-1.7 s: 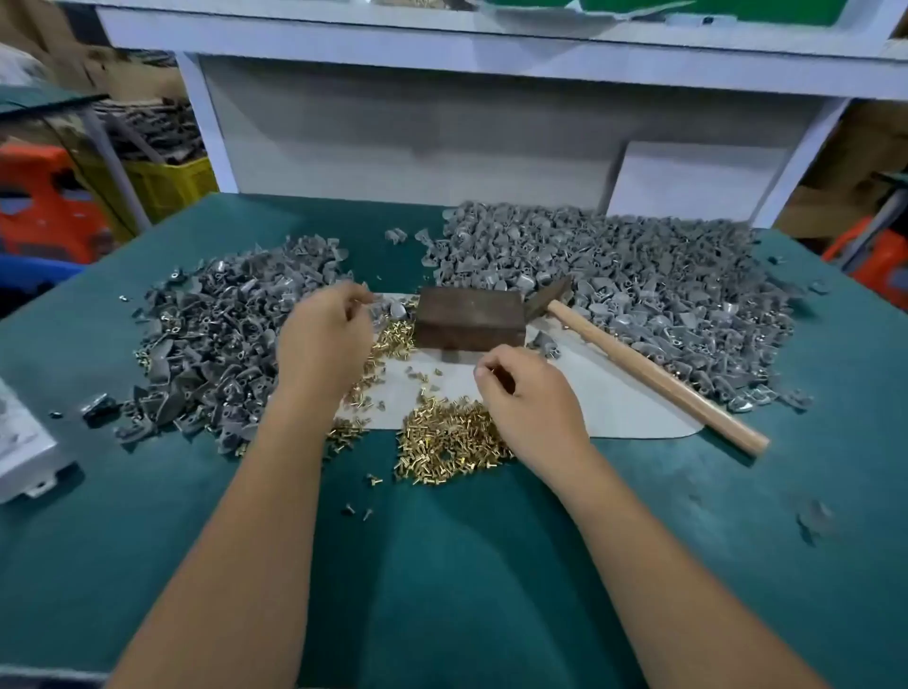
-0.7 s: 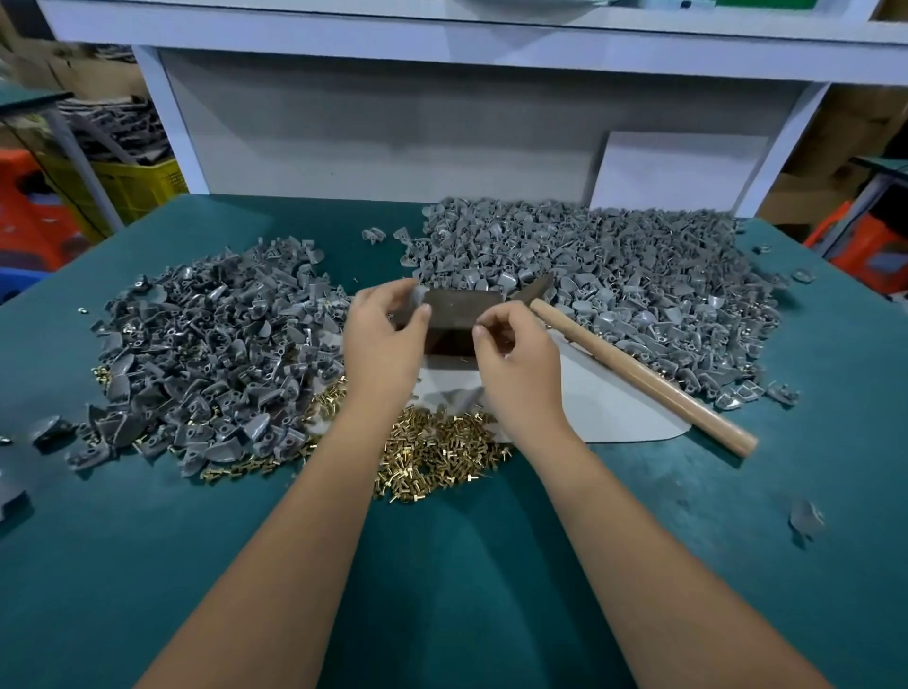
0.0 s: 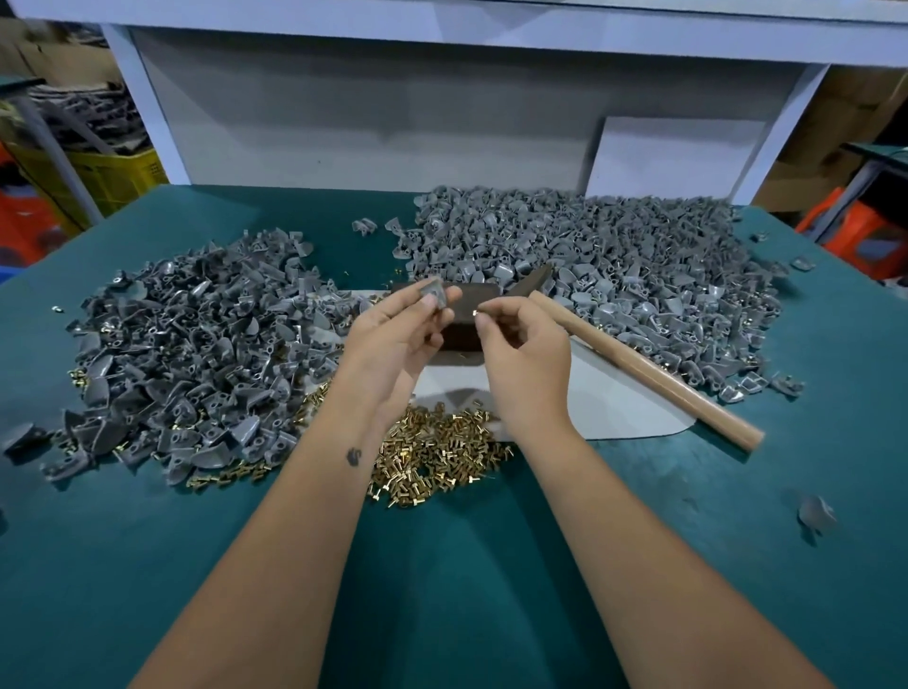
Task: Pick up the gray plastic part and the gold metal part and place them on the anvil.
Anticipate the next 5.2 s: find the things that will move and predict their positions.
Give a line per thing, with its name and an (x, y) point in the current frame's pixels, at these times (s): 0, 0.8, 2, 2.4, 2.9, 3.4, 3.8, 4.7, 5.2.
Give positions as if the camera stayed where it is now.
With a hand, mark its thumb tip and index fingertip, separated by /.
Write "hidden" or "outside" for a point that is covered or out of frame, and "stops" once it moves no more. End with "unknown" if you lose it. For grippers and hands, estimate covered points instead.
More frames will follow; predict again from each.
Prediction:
small gray plastic part: (434, 294) (464, 316) (457, 313) (456, 306) (450, 311) (419, 296) (417, 317) (444, 327) (441, 325)
small gold rivet: (475, 313) hidden hidden (466, 313) (457, 325) (489, 310) (498, 315) (452, 318) hidden
left hand: (436, 303)/(443, 284) (464, 335)/(468, 320) (447, 307)/(460, 312) (458, 322)/(459, 299) (449, 329)/(452, 308) (427, 302)/(412, 287) (426, 316)/(415, 313) (448, 328)/(447, 310) (439, 330)/(443, 316)
right hand: (479, 315)/(472, 309) (473, 318)/(469, 318) (469, 319)/(459, 312) (477, 315)/(464, 305) (463, 322)/(456, 319) (493, 309)/(487, 311) (504, 311)/(495, 316) (455, 311)/(452, 313) (461, 315)/(446, 305)

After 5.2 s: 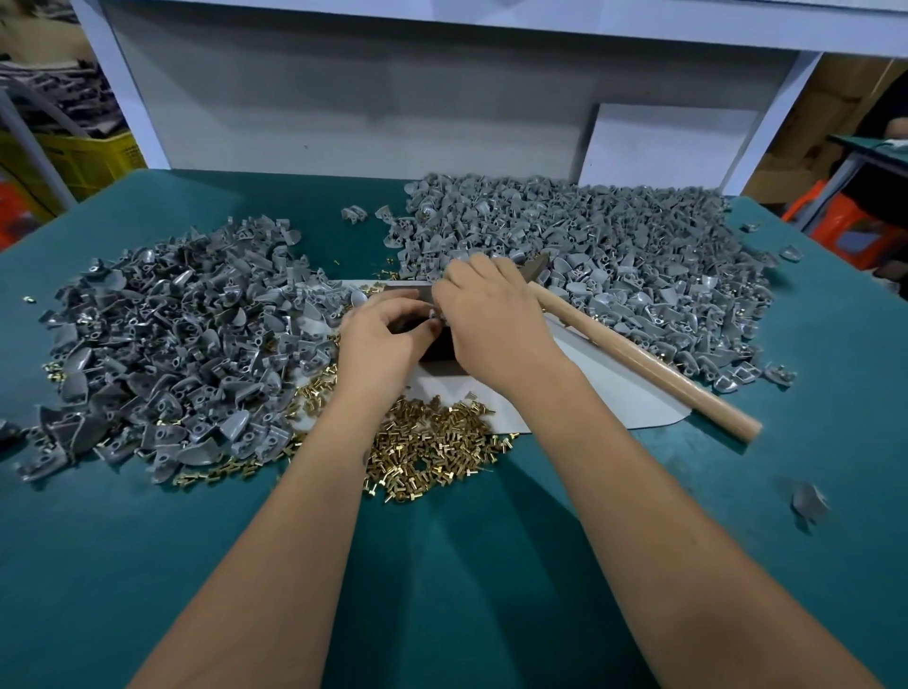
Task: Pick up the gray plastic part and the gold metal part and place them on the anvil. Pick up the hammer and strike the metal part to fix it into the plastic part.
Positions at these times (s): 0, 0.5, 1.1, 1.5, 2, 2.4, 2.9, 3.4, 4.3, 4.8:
hammer with wooden handle: (624, 351) (624, 351) (624, 351) (624, 351) (624, 351) (624, 351) (633, 357) (601, 350) (592, 329) (594, 356)
right hand: (457, 306)/(442, 295) (443, 300)/(444, 302) (443, 299)/(442, 309) (462, 296)/(445, 304) (446, 309)/(440, 313) (449, 311)/(444, 317) (559, 298)/(561, 275) (560, 321)/(572, 308) (530, 287)/(492, 209) (524, 321)/(456, 240)

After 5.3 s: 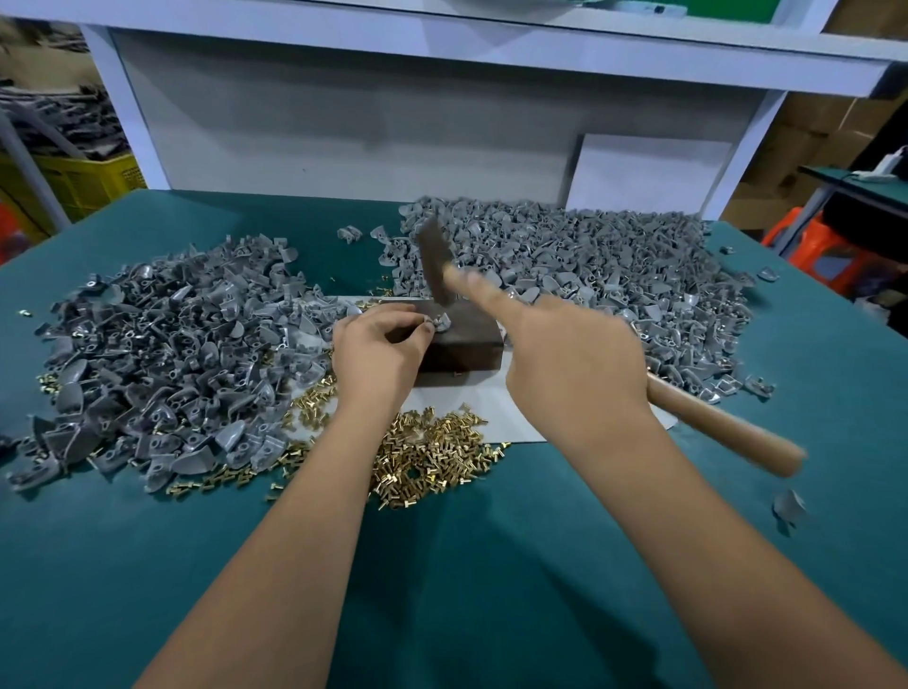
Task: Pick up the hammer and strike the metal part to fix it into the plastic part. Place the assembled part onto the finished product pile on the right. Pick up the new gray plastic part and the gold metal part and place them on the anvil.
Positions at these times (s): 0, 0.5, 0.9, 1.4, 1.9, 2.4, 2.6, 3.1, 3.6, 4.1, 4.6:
hammer with wooden handle: (589, 352) (586, 346) (579, 342) (595, 357) (609, 396) (611, 405) stops
left hand: (427, 320)/(423, 315) (427, 318)/(423, 314) (426, 317)/(424, 314) (421, 313)/(425, 314) (425, 314)/(431, 319) (424, 314)/(435, 313) (418, 313)/(436, 316) (403, 316)/(429, 299) (323, 345)/(333, 314) (331, 340)/(356, 328) (314, 344)/(325, 329)
right hand: (529, 327)/(462, 239) (515, 330)/(440, 247) (521, 314)/(457, 231) (567, 317)/(564, 267) (540, 330)/(548, 311) (438, 317)/(435, 312) (494, 250)/(508, 199) (452, 336)/(456, 303) (400, 363)/(392, 359) (369, 411)/(366, 408) (391, 387)/(371, 376)

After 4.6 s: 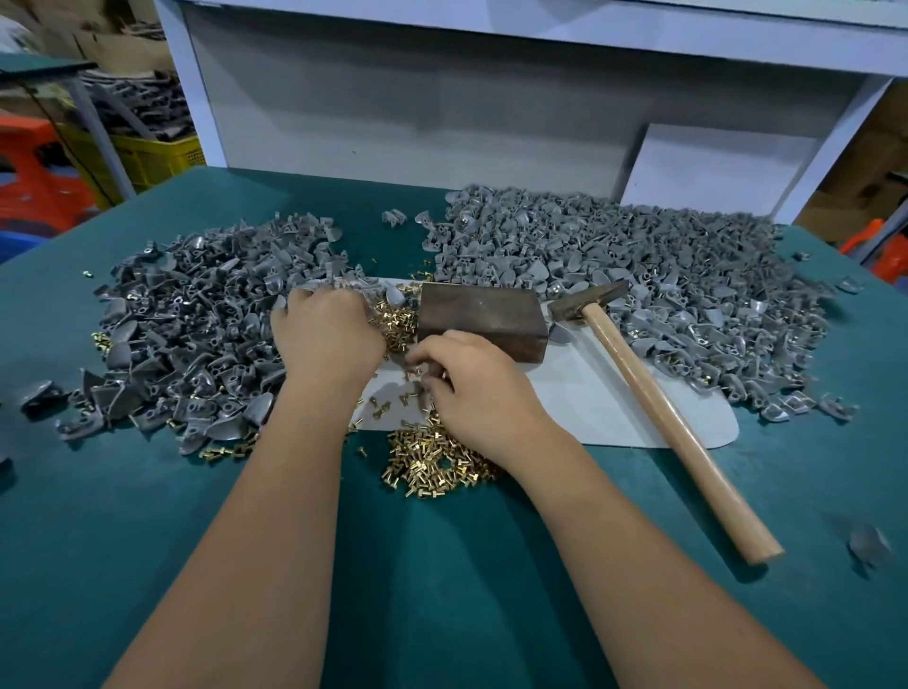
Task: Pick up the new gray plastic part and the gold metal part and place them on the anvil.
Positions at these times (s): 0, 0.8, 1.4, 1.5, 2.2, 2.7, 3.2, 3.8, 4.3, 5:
small gray plastic part: hidden (469, 298) (488, 305) (487, 308) (493, 314) (490, 316) (491, 315) (493, 316) (488, 317) (486, 312)
left hand: (352, 324)/(364, 310) (457, 301)/(461, 292) (475, 309)/(478, 296) (478, 313)/(478, 300) (480, 303)/(484, 302) stops
right hand: (427, 373)/(407, 360) (506, 318)/(498, 288) (498, 303)/(497, 267) (494, 309)/(495, 274) (519, 303)/(516, 270) (491, 309)/(494, 275) (496, 307)/(493, 271) (515, 294)/(503, 276) (493, 307)/(488, 311) (494, 304)/(490, 313)

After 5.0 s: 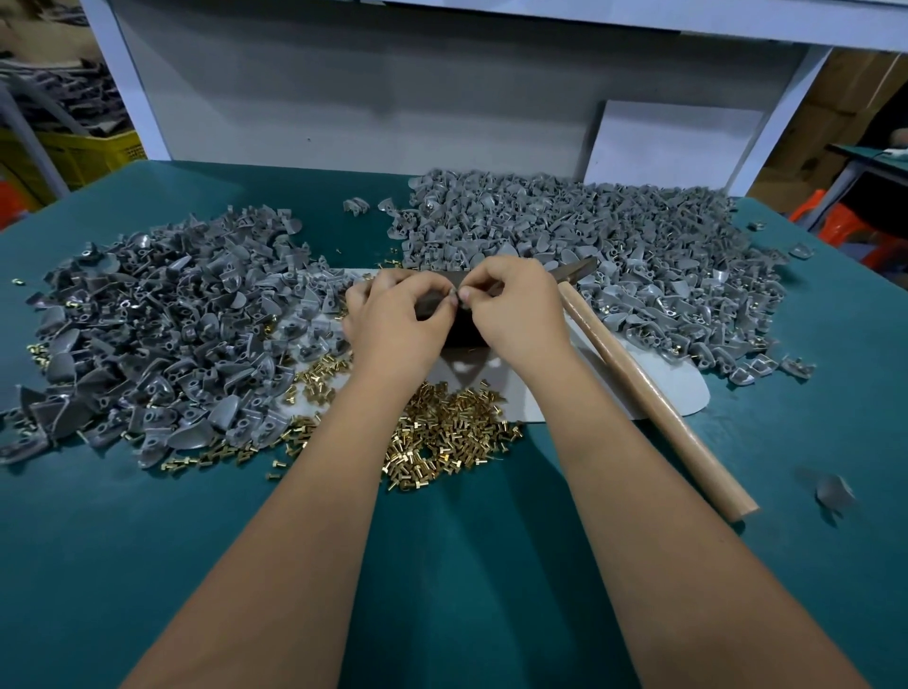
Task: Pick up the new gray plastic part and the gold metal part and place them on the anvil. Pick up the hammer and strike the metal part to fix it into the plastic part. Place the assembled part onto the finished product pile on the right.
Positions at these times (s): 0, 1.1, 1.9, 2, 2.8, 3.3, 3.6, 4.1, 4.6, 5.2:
hammer with wooden handle: (638, 384) (638, 384) (638, 384) (638, 384) (626, 314) (642, 309) (644, 302) (640, 316) (638, 383) (640, 395)
left hand: (452, 289)/(457, 289) (451, 289)/(458, 291) (447, 288)/(451, 289) (443, 288)/(447, 291) (441, 284)/(442, 284) (440, 285)/(439, 283) (441, 285)/(440, 285) (441, 284)/(442, 284) (434, 283)/(445, 289) (442, 283)/(444, 285)
right hand: (465, 288)/(462, 297) (463, 288)/(457, 293) (479, 279)/(470, 260) (532, 270)/(525, 250) (537, 259)/(526, 216) (525, 264)/(488, 206) (527, 269)/(480, 221) (527, 278)/(483, 227) (590, 319)/(579, 314) (447, 263)/(461, 283)

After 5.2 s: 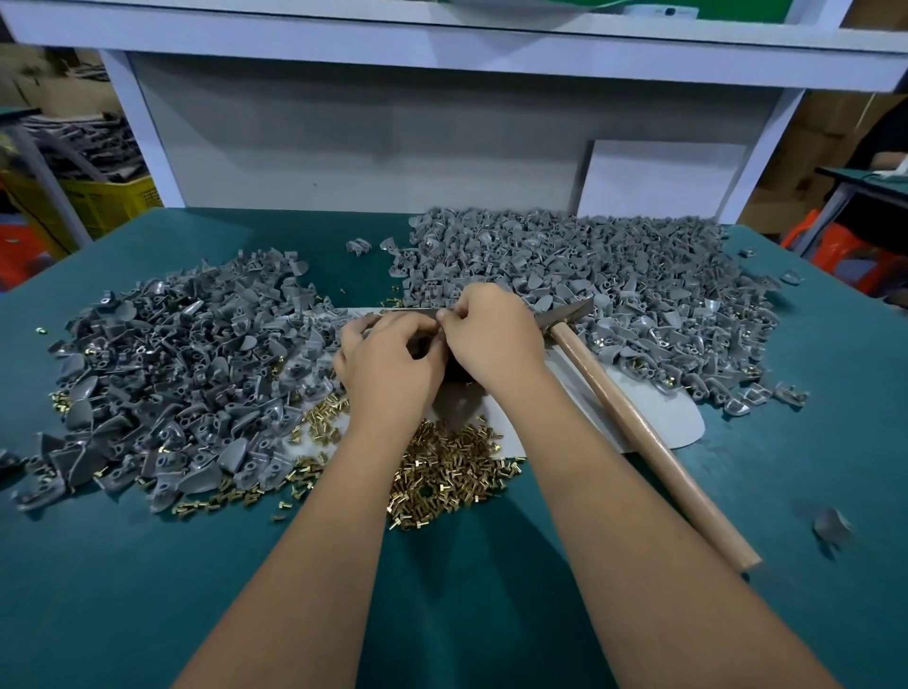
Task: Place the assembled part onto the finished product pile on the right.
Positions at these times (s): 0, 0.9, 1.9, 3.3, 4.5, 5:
hammer with wooden handle: (636, 426) (636, 426) (635, 396) (627, 363) (634, 433) hidden
right hand: (444, 303)/(458, 322) (457, 327)/(458, 306) (576, 332)/(593, 325) (513, 321)/(468, 273) (460, 331)/(468, 295) (507, 253)/(563, 218)

